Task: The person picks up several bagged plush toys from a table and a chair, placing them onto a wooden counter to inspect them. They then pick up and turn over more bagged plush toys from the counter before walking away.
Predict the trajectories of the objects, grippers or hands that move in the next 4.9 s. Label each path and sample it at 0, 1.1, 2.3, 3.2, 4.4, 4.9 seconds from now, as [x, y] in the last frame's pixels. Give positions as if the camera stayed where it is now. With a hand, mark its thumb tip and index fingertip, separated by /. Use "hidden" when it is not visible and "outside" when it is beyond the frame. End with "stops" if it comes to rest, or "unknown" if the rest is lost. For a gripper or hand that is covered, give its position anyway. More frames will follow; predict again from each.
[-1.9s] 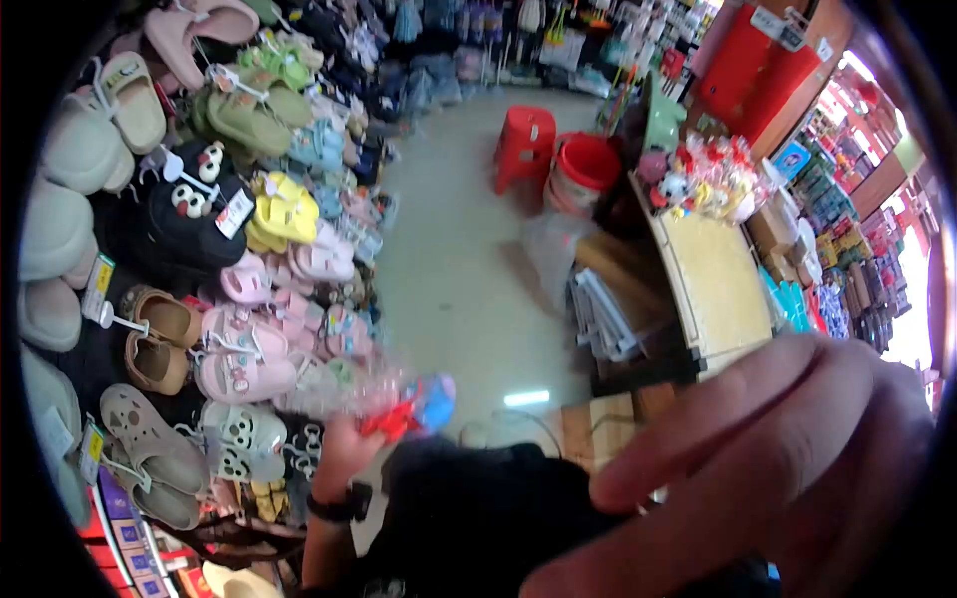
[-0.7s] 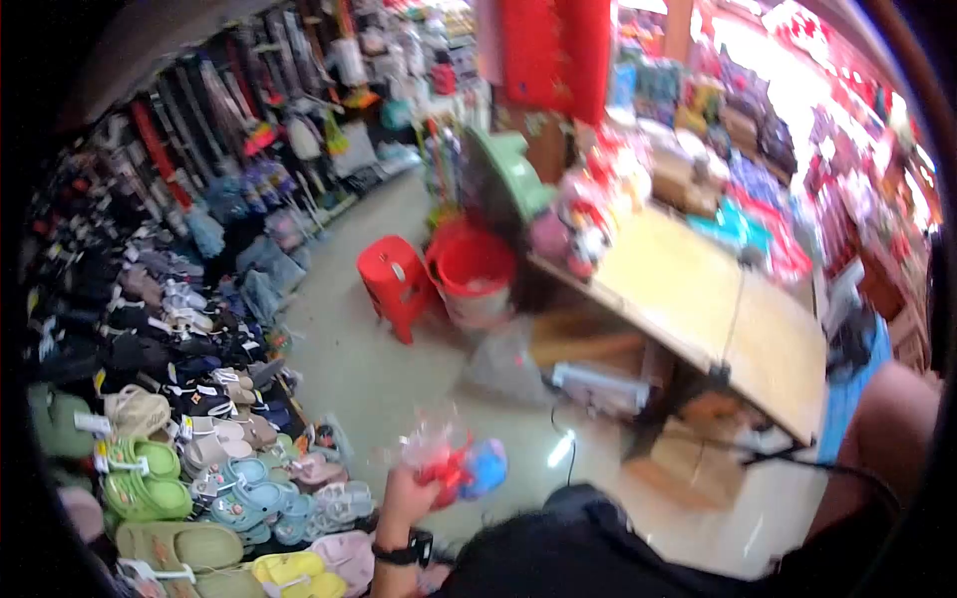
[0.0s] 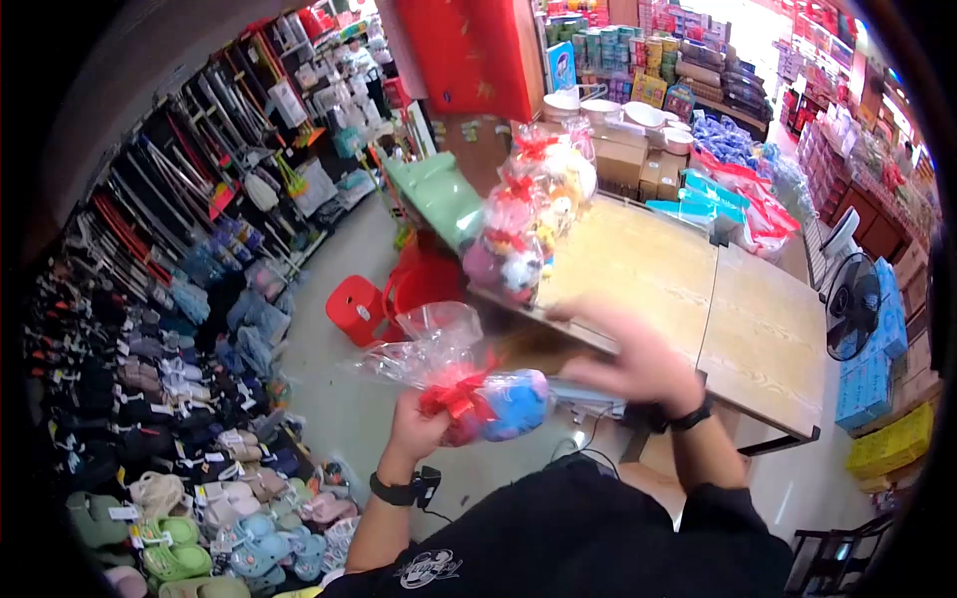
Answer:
bagged blue and red plush toys: [481, 404] [648, 318] [632, 211] [625, 190] stops
left hand: [458, 404]/[463, 397] [616, 332]/[624, 289] [619, 221]/[602, 205] [608, 224]/[599, 212] [614, 321]/[606, 324] [612, 338]/[610, 338]
right hand: [568, 381]/[558, 309] [688, 331]/[684, 329] [663, 204]/[659, 204] [638, 214]/[655, 212] [711, 205]/[702, 203] [723, 519]/[719, 553]

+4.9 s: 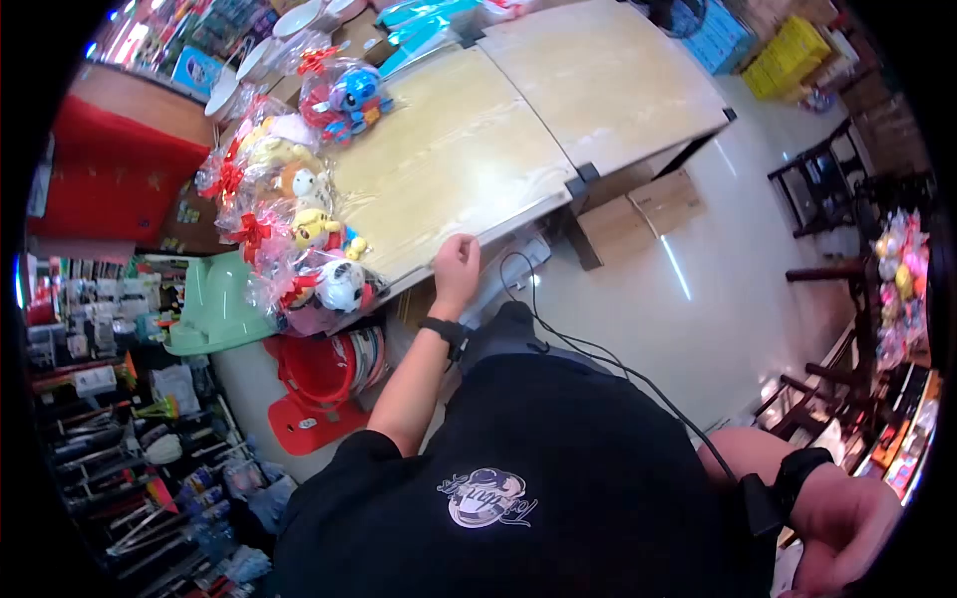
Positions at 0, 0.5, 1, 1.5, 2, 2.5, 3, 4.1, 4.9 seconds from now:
left hand: [476, 243]/[474, 244] [503, 332]/[496, 332] [587, 327]/[590, 325] [671, 286]/[660, 284] [742, 248]/[733, 249] [699, 250]/[689, 243] [767, 213]/[761, 212] [859, 270]/[855, 268] [894, 344]/[895, 333]

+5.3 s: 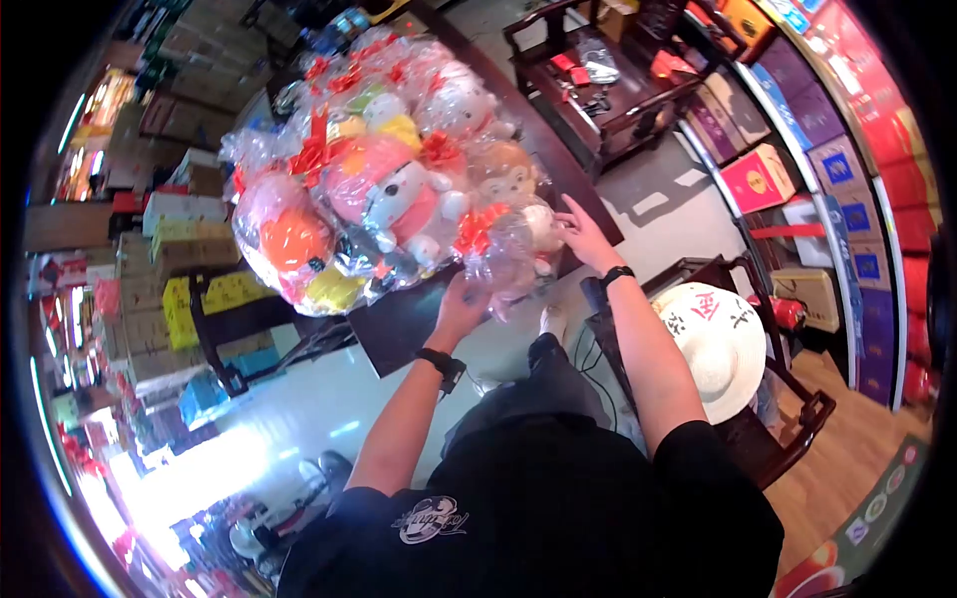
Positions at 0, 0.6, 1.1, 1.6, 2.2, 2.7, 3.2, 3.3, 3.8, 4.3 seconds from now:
bagged cream doll and grey plush toys: [511, 251] [494, 344] [484, 522] [466, 576] outside outside outside outside outside outside
left hand: [490, 297]/[481, 277] [440, 372]/[450, 357] [464, 559]/[445, 534] outside/[448, 590] outside outside outside outside outside outside
right hand: [553, 231]/[562, 196] [552, 334]/[539, 319] [499, 526]/[489, 508] [454, 578]/[443, 561] outside/[389, 587] outside outside outside outside outside

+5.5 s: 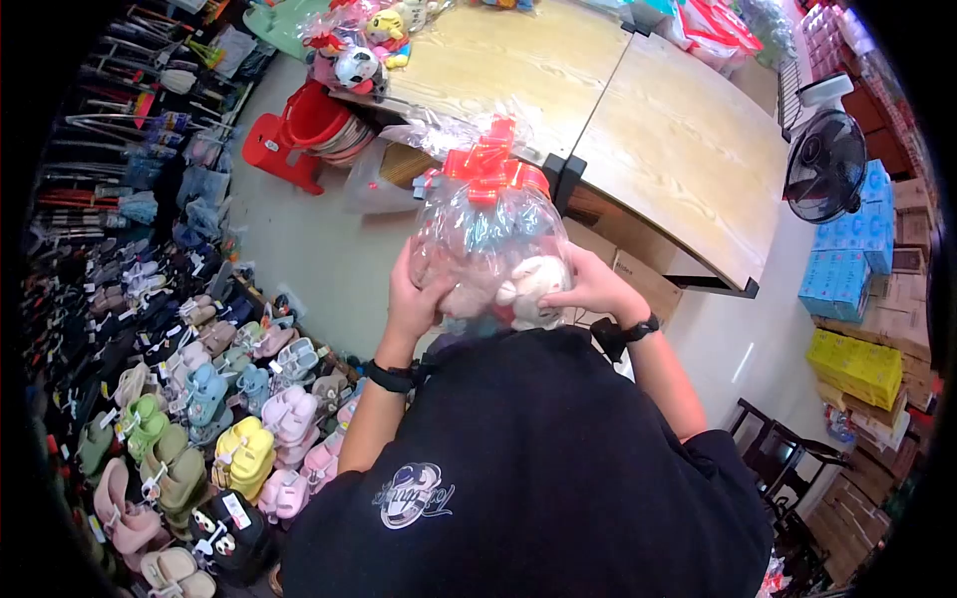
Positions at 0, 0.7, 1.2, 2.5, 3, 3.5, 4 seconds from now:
bagged cream doll and grey plush toys: [490, 251] [410, 198] [432, 141] outside stops
left hand: [455, 277]/[434, 229] [351, 224]/[350, 190] [372, 158]/[380, 122] outside [438, 91]/[442, 78] [422, 119]/[433, 109] [413, 115]/[420, 106]
right hand: [543, 303]/[534, 249] [415, 192]/[433, 157] [449, 138]/[465, 113] outside [511, 77]/[523, 72] [466, 162]/[483, 141] [474, 352]/[469, 355]

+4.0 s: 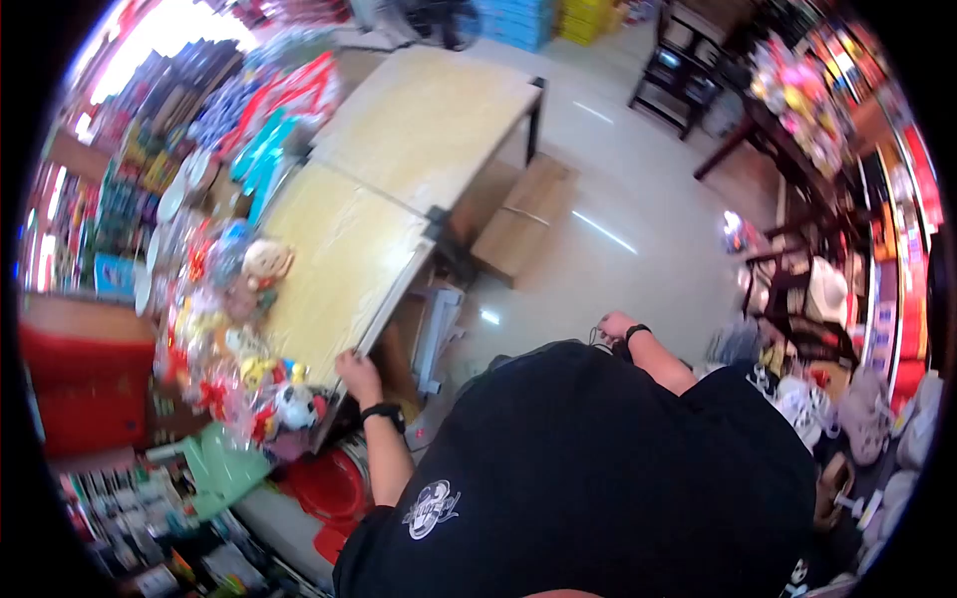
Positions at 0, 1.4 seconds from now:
left hand: [360, 358]/[353, 349] [590, 217]/[586, 220]
right hand: [597, 325]/[598, 332] [704, 315]/[701, 323]

